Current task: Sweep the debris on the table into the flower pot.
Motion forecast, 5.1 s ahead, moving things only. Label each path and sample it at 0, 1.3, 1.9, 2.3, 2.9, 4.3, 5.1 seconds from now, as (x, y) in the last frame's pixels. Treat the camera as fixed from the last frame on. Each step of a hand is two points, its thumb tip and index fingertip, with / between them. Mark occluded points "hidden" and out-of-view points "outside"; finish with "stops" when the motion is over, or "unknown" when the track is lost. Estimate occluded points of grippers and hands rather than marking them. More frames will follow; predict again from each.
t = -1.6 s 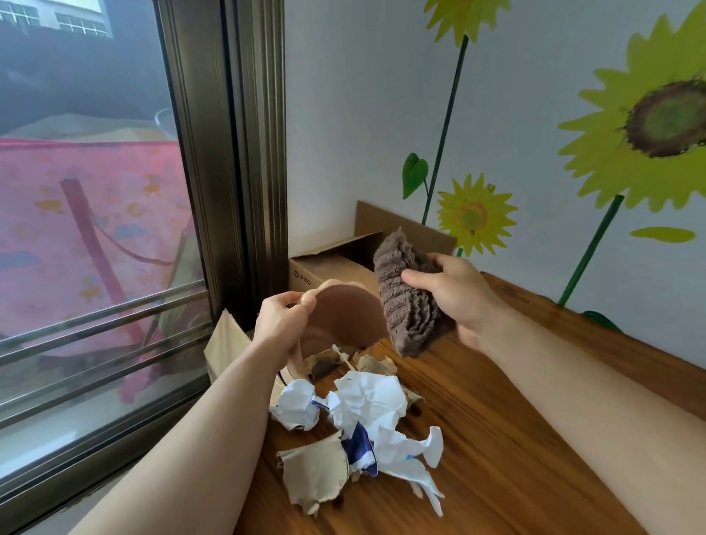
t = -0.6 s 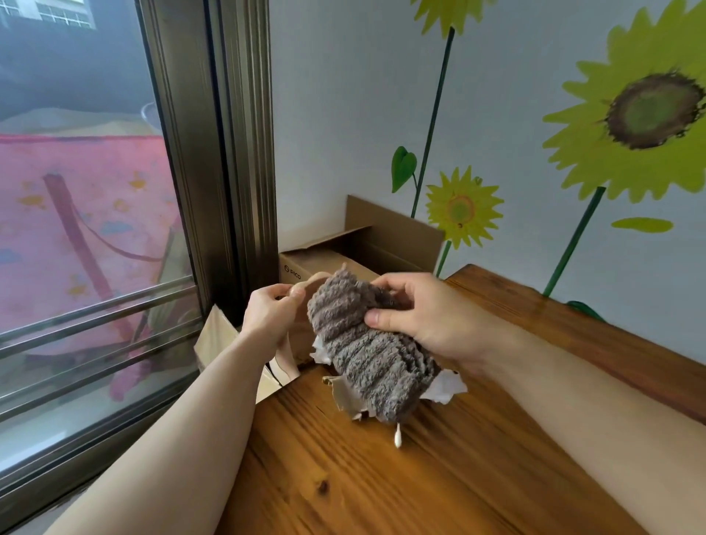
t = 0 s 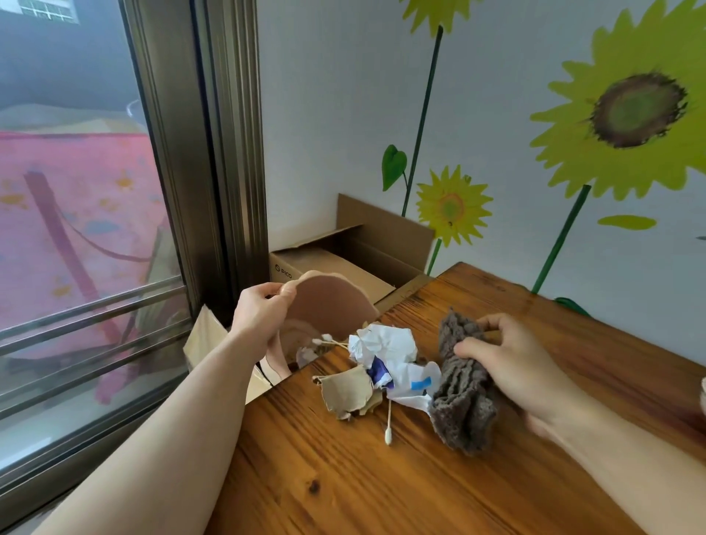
pale pink plastic flower pot: (317, 318) (311, 326) (295, 327) (295, 329) (291, 323) (341, 262) (443, 285)
gray-brown knitted cloth: (462, 386) (419, 348) (339, 345) (374, 322) (417, 345) (477, 341) (593, 373)
pile of paper scraps and cotton swabs: (375, 375) (326, 361) (287, 361) (291, 356) (301, 339) (350, 248) (456, 267)
left hand: (290, 278)/(291, 283) (299, 288)/(305, 291) (285, 287)/(289, 288) (277, 286)/(281, 288) (235, 285)/(232, 297) (265, 228)/(268, 242) (366, 228)/(366, 240)
right hand: (453, 344)/(463, 327) (418, 309)/(435, 296) (356, 311)/(374, 303) (383, 299)/(378, 296) (424, 327)/(411, 318) (482, 315)/(474, 301) (611, 344)/(590, 322)

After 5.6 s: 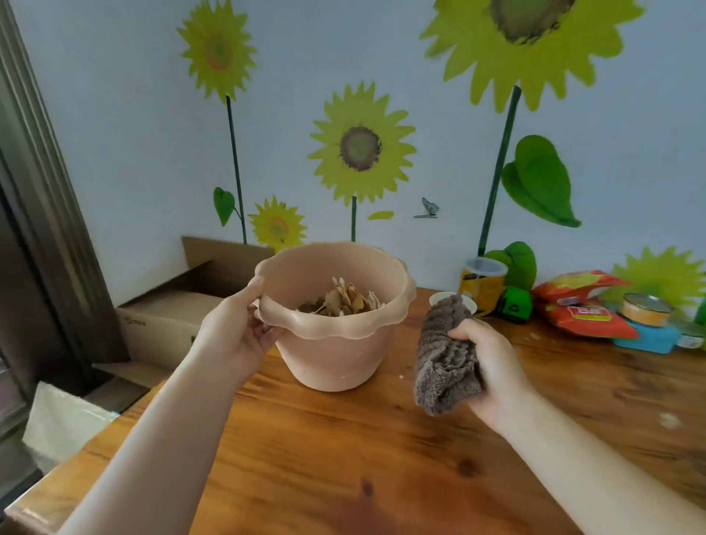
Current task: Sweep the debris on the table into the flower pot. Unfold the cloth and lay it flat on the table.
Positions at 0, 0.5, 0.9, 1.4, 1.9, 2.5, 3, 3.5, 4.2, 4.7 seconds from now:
pale pink plastic flower pot: (335, 315) (428, 324) (453, 325) (448, 321) stops
gray-brown knitted cloth: (445, 359) (583, 378) (642, 399) (600, 391) (597, 387) (595, 367) (599, 357) (625, 380) (608, 404) (598, 397)
pile of paper scraps and cotton swabs: (342, 300) (436, 306) (463, 302) stops
left hand: (268, 278)/(279, 290) (368, 283)/(370, 290) (388, 279)/(395, 294) (406, 373)/(417, 387) (590, 434)/(578, 371) (589, 352)/(585, 320) (592, 344)/(588, 321) (585, 337)/(581, 325) (563, 342)/(568, 350) (564, 391)/(542, 335)
right hand: (445, 334)/(437, 318) (588, 351)/(577, 331) (651, 369)/(635, 350) (606, 364)/(593, 345) (606, 368)/(602, 351) (595, 375)/(626, 337) (589, 384)/(593, 346) (687, 354)/(655, 336) (664, 351)/(653, 350) (630, 380)/(644, 349)

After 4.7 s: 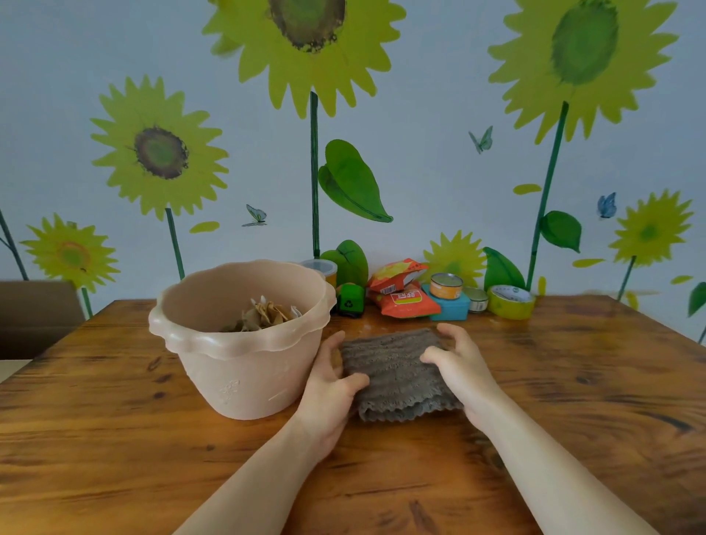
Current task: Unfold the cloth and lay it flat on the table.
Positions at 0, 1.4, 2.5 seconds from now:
left hand: (368, 379)/(350, 329) (383, 401)/(380, 363) (387, 407)/(382, 371)
right hand: (420, 353)/(431, 323) (413, 397)/(395, 364) (460, 411)/(443, 390)

